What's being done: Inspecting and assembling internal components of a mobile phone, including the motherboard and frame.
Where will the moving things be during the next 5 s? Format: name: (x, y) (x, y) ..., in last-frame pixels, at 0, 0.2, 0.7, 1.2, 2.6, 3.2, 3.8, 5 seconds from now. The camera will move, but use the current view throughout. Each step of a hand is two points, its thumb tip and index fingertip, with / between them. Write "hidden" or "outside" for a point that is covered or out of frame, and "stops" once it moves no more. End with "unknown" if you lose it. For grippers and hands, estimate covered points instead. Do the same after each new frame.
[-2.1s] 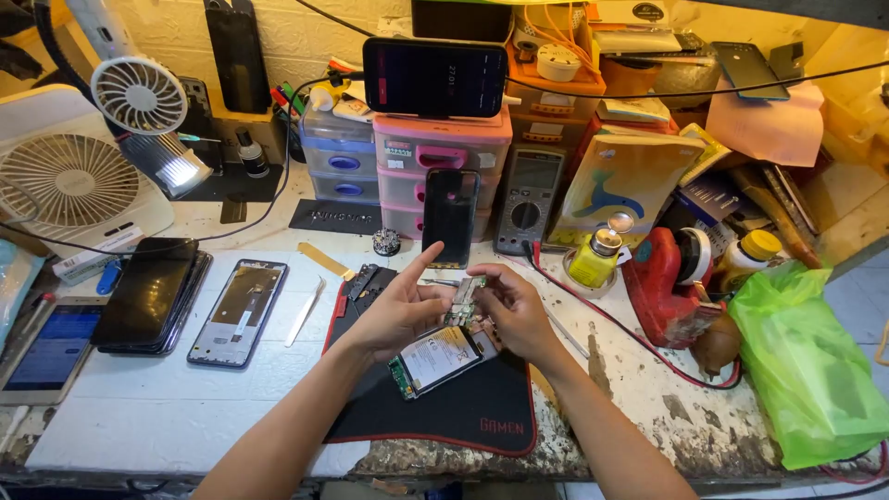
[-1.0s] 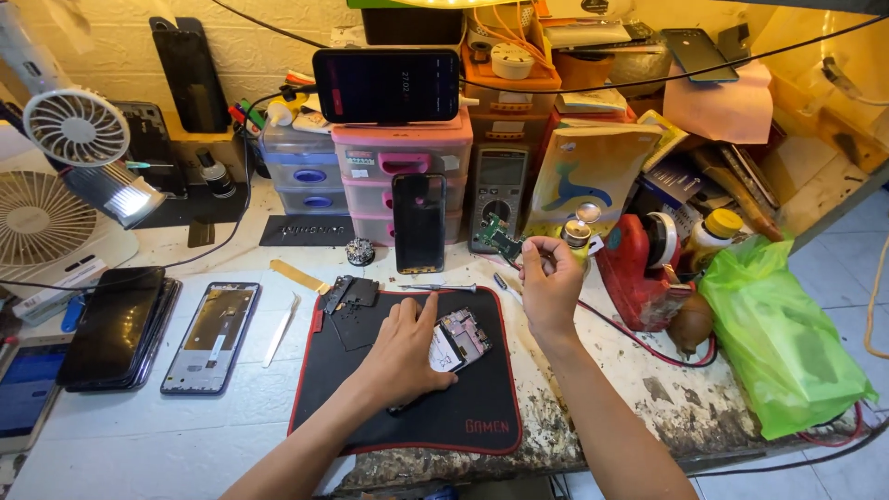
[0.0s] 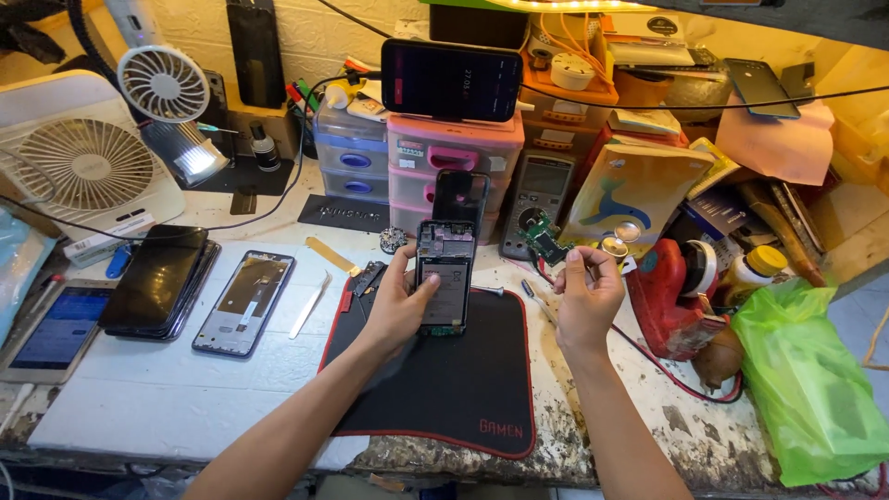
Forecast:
opened phone body with battery: (444, 278) (436, 272) (435, 279) (438, 282) (435, 294) (451, 296) (449, 291) (456, 295)
green phone motherboard: (543, 242) (534, 242) (520, 249) (519, 249) (511, 257) (523, 237) (483, 241) (465, 254)
left hand: (439, 275)/(438, 245) (428, 268)/(427, 240) (426, 271)/(424, 244) (430, 274)/(428, 251) (434, 276)/(432, 243) (451, 283)/(448, 267) (447, 284)/(447, 266) (451, 288)/(450, 272)
right hand: (576, 252)/(573, 248) (568, 254)/(567, 250) (550, 258)/(550, 255) (550, 257)/(548, 254) (537, 264)/(535, 260) (556, 249)/(554, 248) (516, 247)/(512, 247) (501, 255)/(492, 257)

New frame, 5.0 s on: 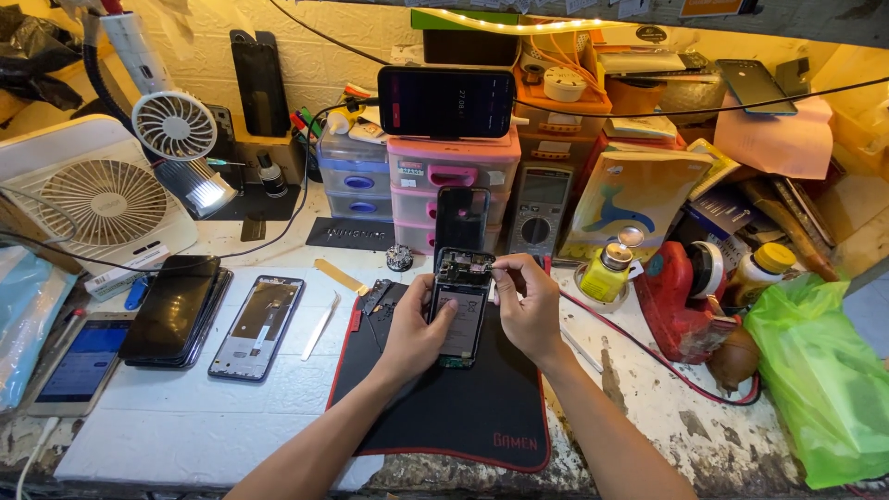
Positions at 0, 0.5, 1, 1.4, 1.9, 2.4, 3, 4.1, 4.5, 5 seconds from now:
opened phone body with battery: (460, 308) (459, 308) (459, 308) (459, 307) (455, 309) (455, 311) (447, 322) (455, 316) (446, 335) (440, 338)
green phone motherboard: (467, 267) (466, 267) (466, 267) (466, 269) (460, 271) (460, 275) (451, 286) (462, 275) (449, 291) (440, 296)
left hand: (455, 301)/(454, 285) (454, 301)/(453, 285) (454, 301)/(455, 283) (453, 299)/(453, 281) (436, 286)/(449, 288) (433, 284)/(448, 291) (441, 284)/(450, 278) (448, 298)/(451, 268) (436, 279)/(440, 284) (437, 277)/(437, 290)
right hand: (502, 266)/(493, 268) (499, 267)/(491, 268) (499, 266)/(492, 266) (497, 265)/(494, 265) (492, 268)/(489, 264) (481, 276)/(478, 262) (468, 293)/(467, 274) (473, 279)/(468, 259) (460, 287)/(447, 304) (454, 300)/(443, 286)

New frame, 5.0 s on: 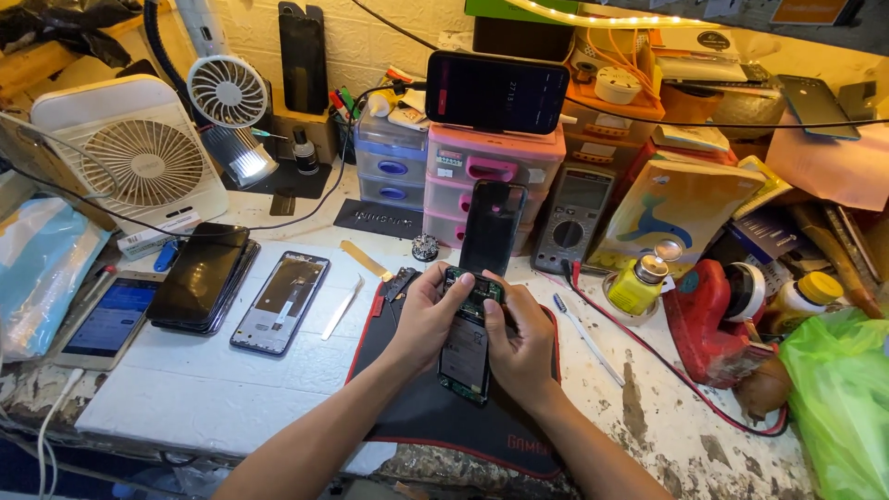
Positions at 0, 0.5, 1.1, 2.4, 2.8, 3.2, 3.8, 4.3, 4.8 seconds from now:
opened phone body with battery: (469, 335) (468, 336) (461, 339) (482, 322) (475, 305) (471, 307) (471, 307) (477, 304) (468, 311)
green phone motherboard: (474, 292) (473, 293) (463, 298) (486, 280) (471, 266) (464, 268) (464, 268) (472, 264) (461, 272)
left hand: (472, 272)/(470, 285) (465, 274)/(463, 287) (459, 280)/(456, 290) (478, 299)/(484, 256) (465, 285)/(459, 252) (468, 282)/(450, 250) stops
right hand: (490, 298)/(478, 282) (487, 301)/(479, 277) (476, 312)/(472, 274) (502, 278)/(494, 302) (485, 295)/(486, 270) (476, 298)/(482, 259) (473, 300)/(485, 261) (491, 294)/(498, 261) (467, 299)/(473, 269)

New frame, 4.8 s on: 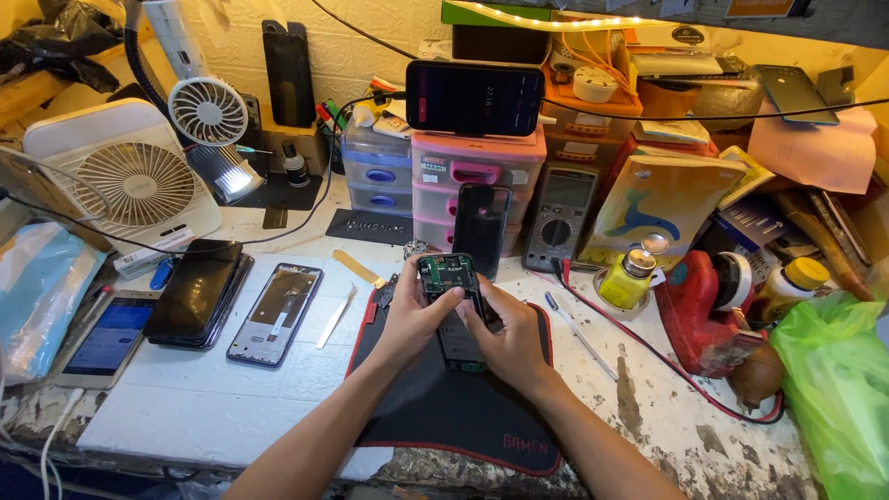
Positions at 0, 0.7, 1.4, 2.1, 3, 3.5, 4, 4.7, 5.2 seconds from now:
opened phone body with battery: (456, 312) (453, 314) (453, 312) (455, 310) (470, 300) (472, 301) (451, 314) (448, 317) (466, 331)
green phone motherboard: (447, 275) (445, 276) (445, 276) (447, 276) (472, 279) (474, 283) (440, 267) (439, 273) (467, 289)
left hand: (460, 287)/(442, 256) (458, 287)/(440, 259) (459, 288)/(439, 262) (453, 291)/(438, 266) (470, 303)/(460, 265) (472, 305)/(464, 267) (450, 289)/(438, 248) (458, 287)/(442, 255) (463, 289)/(467, 273)
right hand: (453, 301)/(458, 271) (450, 304)/(452, 281) (452, 304)/(456, 276) (462, 298)/(460, 270) (485, 283)/(474, 271) (486, 285)/(479, 274) (449, 318)/(456, 271) (446, 320)/(446, 275) (486, 277)/(474, 301)

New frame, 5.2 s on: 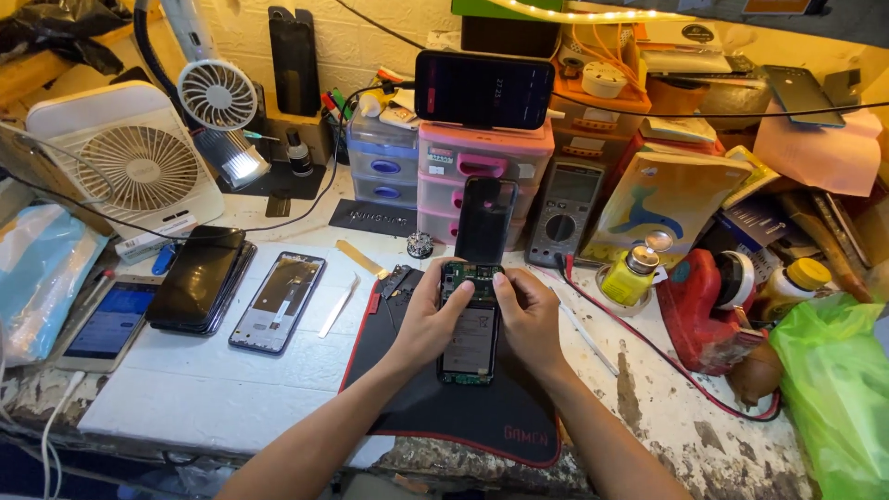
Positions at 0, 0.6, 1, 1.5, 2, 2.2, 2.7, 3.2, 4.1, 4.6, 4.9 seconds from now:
opened phone body with battery: (471, 324) (474, 318) (488, 315) (488, 314) (484, 315) stops
green phone motherboard: (472, 282) (481, 272) (493, 274) (493, 274) (489, 276) stops
left hand: (468, 282)/(472, 266) (450, 268)/(474, 258) (466, 287)/(484, 273) (468, 289)/(485, 276) (475, 294)/(486, 280) (476, 295)/(487, 281) (479, 292)/(485, 281) (476, 289)/(483, 282) (476, 297)/(484, 280) (470, 293)/(480, 279) (467, 295)/(478, 281)
right hand: (492, 270)/(480, 294) (498, 265)/(480, 282) (510, 266)/(493, 278) (510, 265)/(492, 278) (507, 265)/(496, 299) (506, 265)/(499, 300) (505, 271)/(499, 305) (504, 275)/(498, 302) (508, 273)/(499, 290) stops

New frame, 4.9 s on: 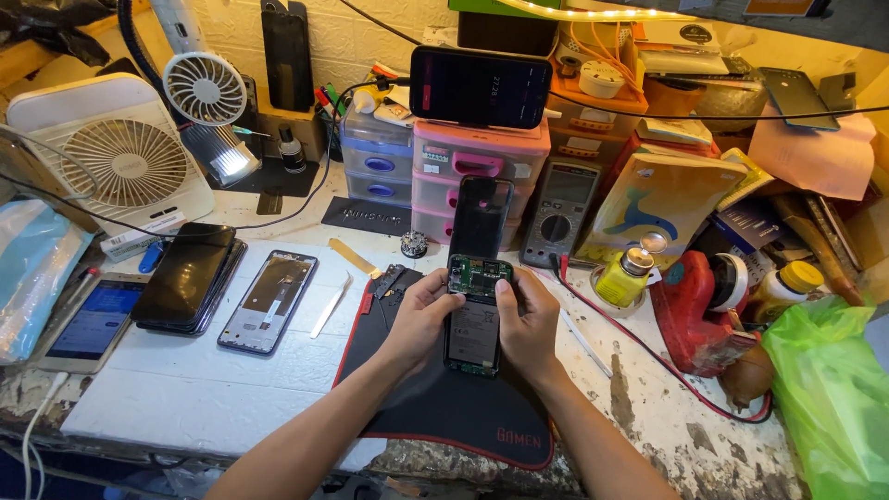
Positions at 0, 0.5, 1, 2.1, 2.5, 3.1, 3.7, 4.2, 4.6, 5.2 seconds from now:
opened phone body with battery: (475, 315) (474, 322) (458, 305) (483, 291) (477, 335) (466, 298) (457, 296) (446, 285) (376, 244) (351, 240)
green phone motherboard: (479, 275) (476, 282) (440, 272) (466, 271) (455, 329) (451, 276) (444, 272) (430, 244) (353, 201) (327, 196)
left hand: (463, 295)/(473, 281) (470, 285)/(475, 282) (440, 276)/(437, 277) (411, 241)/(415, 236) (351, 222)/(348, 211) (404, 248)/(426, 265) (435, 268)/(444, 266) (428, 277)/(427, 243) (354, 239)/(338, 200) (328, 233)/(304, 197)
right hand: (501, 275)/(488, 289) (491, 277)/(477, 292) (444, 316)/(463, 258) (481, 330)/(475, 268) (496, 365)/(456, 322) (458, 335)/(458, 273) (444, 327)/(460, 264) (475, 284)/(492, 242) (430, 327)/(423, 324) (393, 333)/(396, 327)

